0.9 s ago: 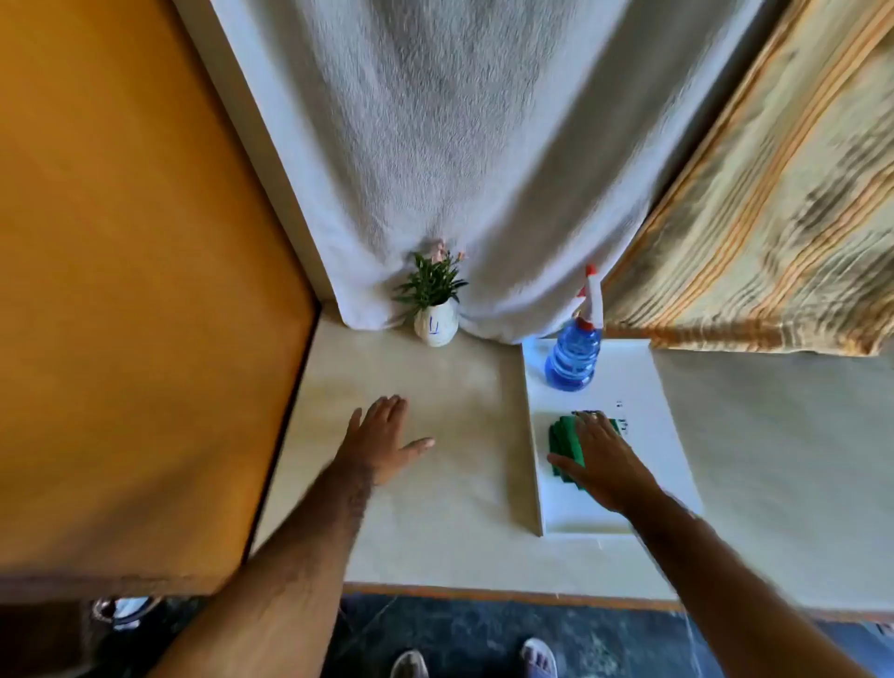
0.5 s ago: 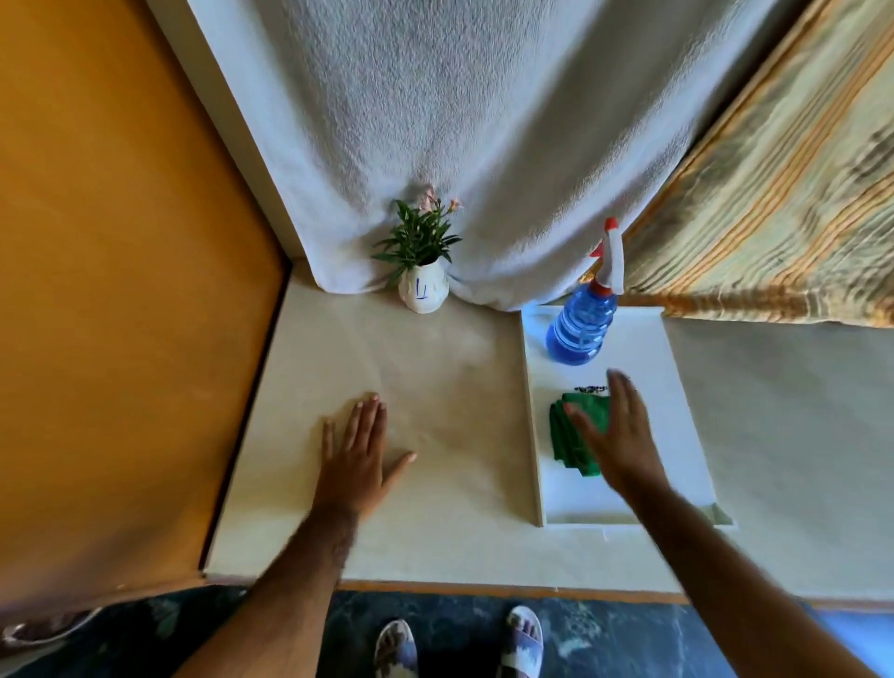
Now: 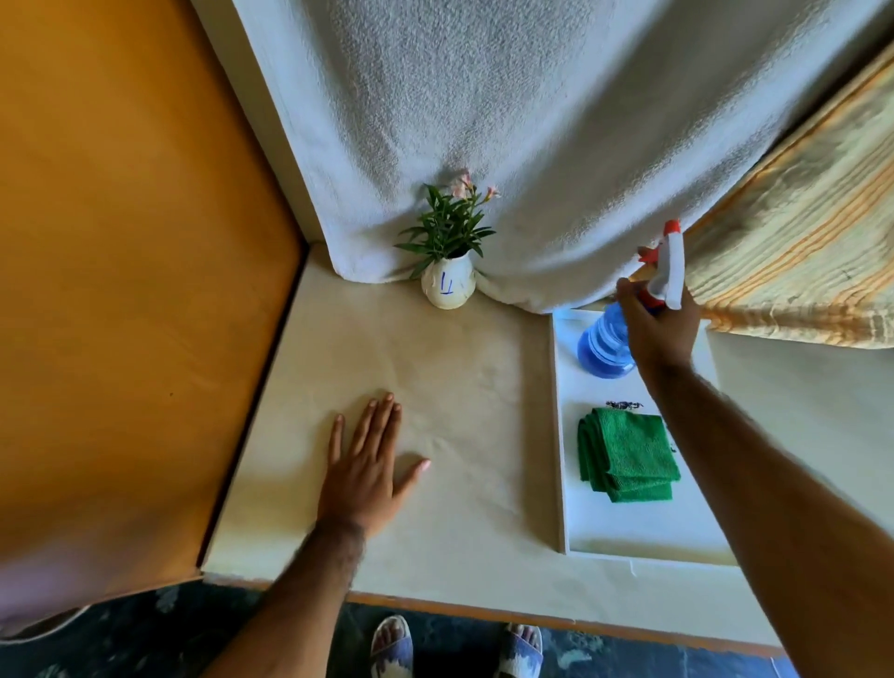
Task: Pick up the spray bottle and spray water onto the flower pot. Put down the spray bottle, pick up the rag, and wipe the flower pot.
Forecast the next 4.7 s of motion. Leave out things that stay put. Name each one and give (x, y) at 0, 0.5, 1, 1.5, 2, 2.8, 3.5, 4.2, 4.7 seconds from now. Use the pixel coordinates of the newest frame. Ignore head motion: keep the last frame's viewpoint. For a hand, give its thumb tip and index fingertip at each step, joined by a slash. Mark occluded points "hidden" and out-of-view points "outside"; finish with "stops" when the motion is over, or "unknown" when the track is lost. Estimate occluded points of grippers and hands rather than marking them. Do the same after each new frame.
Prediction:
blue spray bottle: (622, 326) (492, 405) (479, 392) (505, 361) (627, 319) (635, 321) stops
folded green rag: (629, 453) (629, 453) (629, 453) (629, 453) (629, 453) (616, 450) (490, 376) (427, 300) (418, 295)
right hand: (623, 284)/(632, 279) (460, 342)/(460, 332) (438, 317)/(452, 335) (496, 295)/(494, 296) (633, 265)/(643, 256) (587, 493)/(611, 418) (506, 386)/(485, 357) (446, 313)/(415, 296) (431, 308)/(408, 299)

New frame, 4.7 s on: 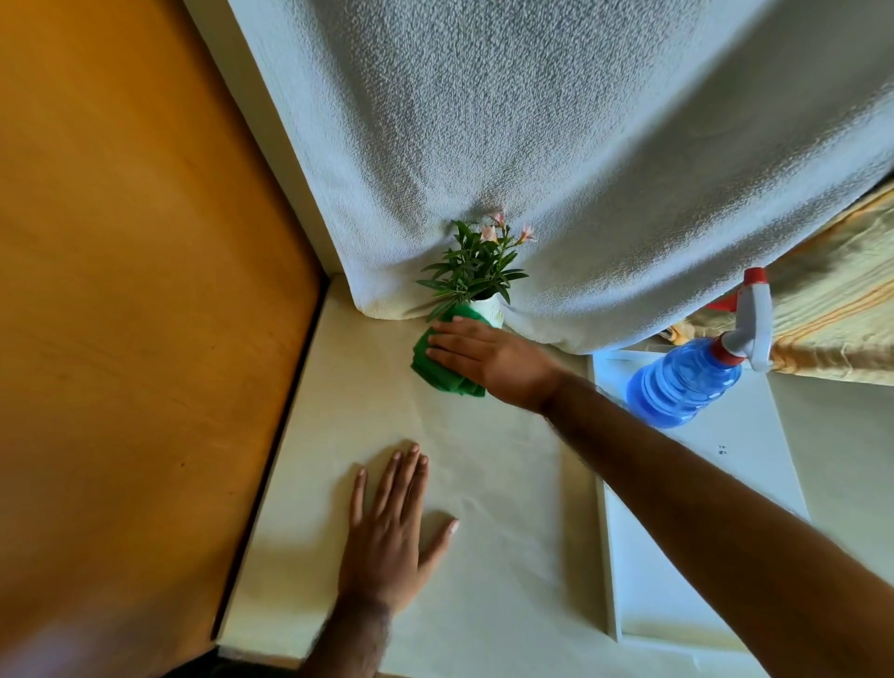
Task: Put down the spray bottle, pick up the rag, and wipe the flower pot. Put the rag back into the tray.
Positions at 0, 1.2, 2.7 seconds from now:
folded green rag: (451, 351) (460, 350) (705, 550)
right hand: (462, 356)/(438, 346) (475, 356)/(443, 348) (646, 566)/(688, 489)

